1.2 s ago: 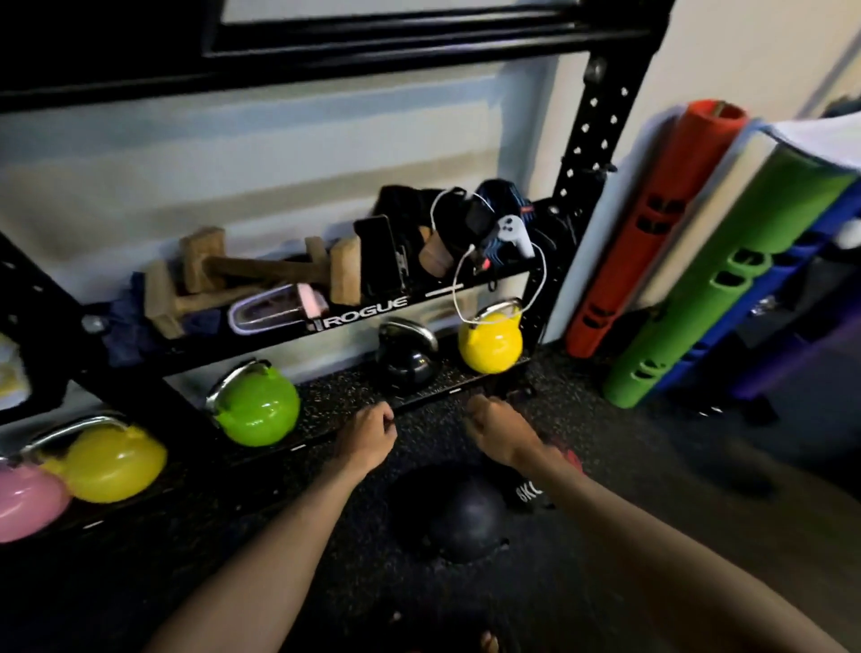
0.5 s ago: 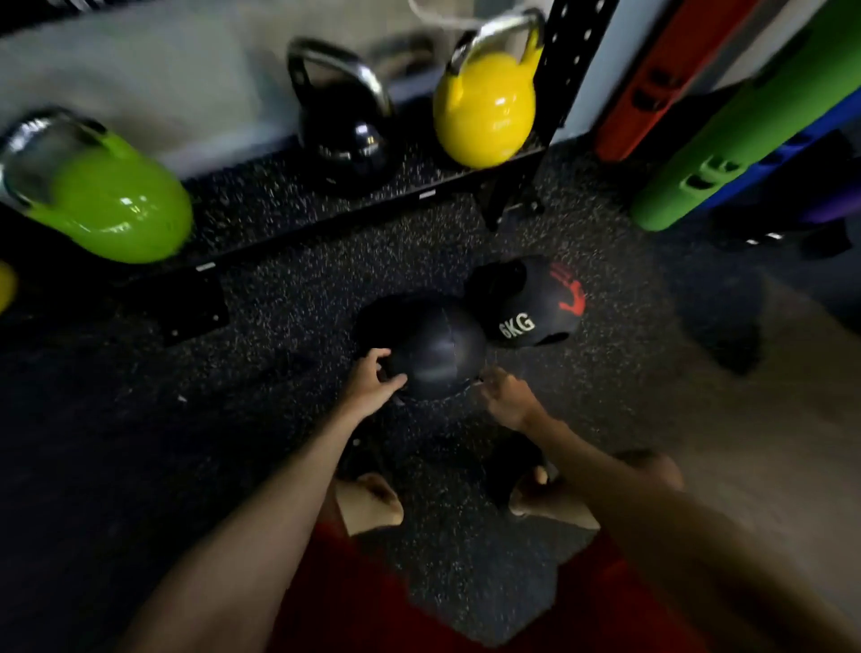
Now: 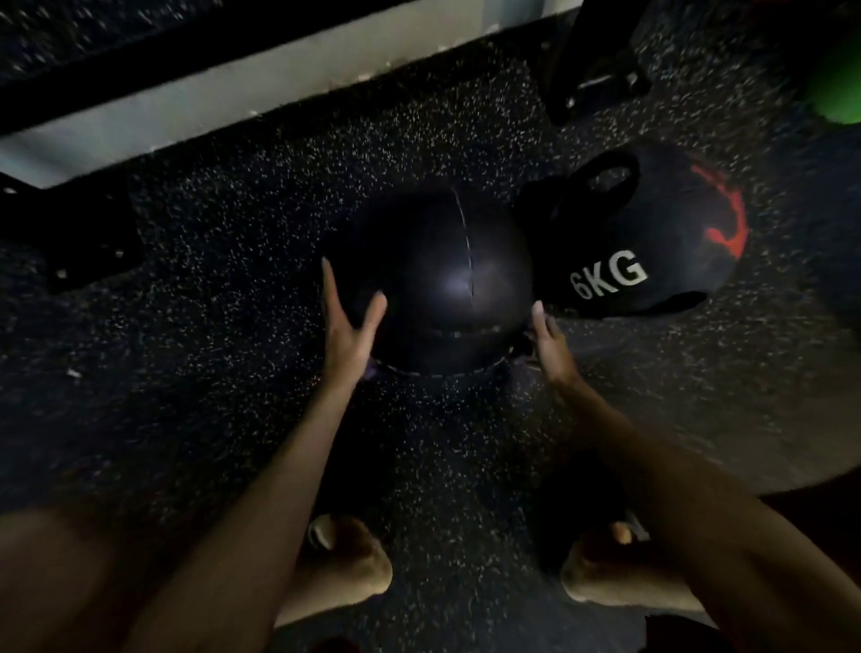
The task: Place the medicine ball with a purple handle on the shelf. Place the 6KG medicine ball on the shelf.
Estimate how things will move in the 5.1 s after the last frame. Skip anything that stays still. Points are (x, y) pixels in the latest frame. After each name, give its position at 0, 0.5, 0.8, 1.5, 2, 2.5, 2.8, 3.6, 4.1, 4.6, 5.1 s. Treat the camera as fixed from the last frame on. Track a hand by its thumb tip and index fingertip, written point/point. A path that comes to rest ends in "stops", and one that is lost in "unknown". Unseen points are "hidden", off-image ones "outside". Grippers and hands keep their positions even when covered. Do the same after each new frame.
black medicine ball with purple handles: (437, 279) (406, 239) (383, 187) hidden hidden hidden hidden hidden hidden hidden hidden
left hand: (382, 291)/(327, 263) (325, 212)/(315, 202) (263, 164)/(264, 158) unknown
right hand: (532, 304)/(522, 316) (494, 236)/(473, 250) (526, 180)/(502, 197) unknown

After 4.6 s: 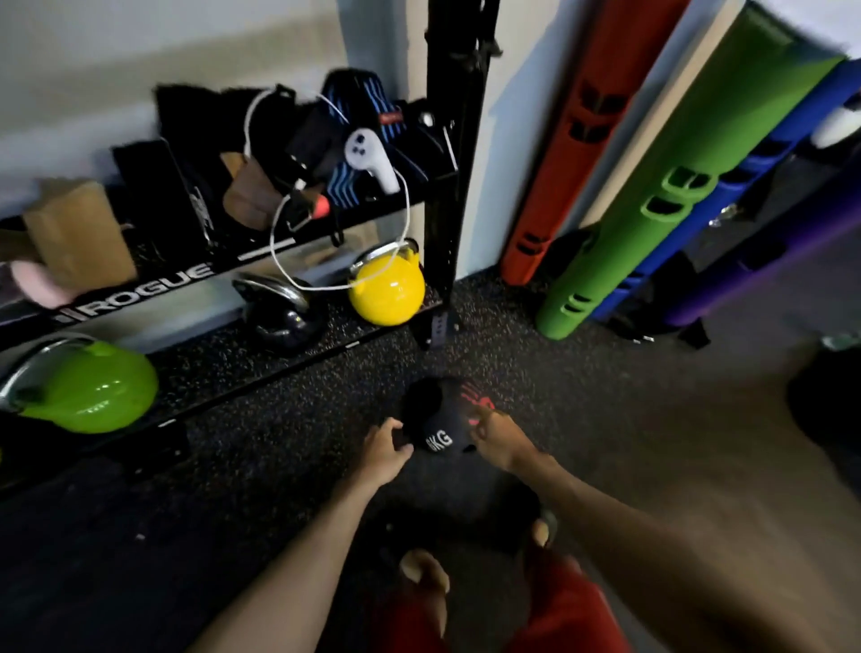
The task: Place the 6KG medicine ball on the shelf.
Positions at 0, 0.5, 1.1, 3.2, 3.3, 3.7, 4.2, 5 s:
6KG medicine ball with red handprint: (451, 415) (451, 415) (456, 416) outside hidden hidden outside outside
left hand: (410, 444)/(401, 427) (447, 428)/(436, 422) (425, 398)/(428, 383) unknown
right hand: (472, 430)/(472, 423) (501, 450)/(495, 452) (479, 453)/(486, 440) unknown

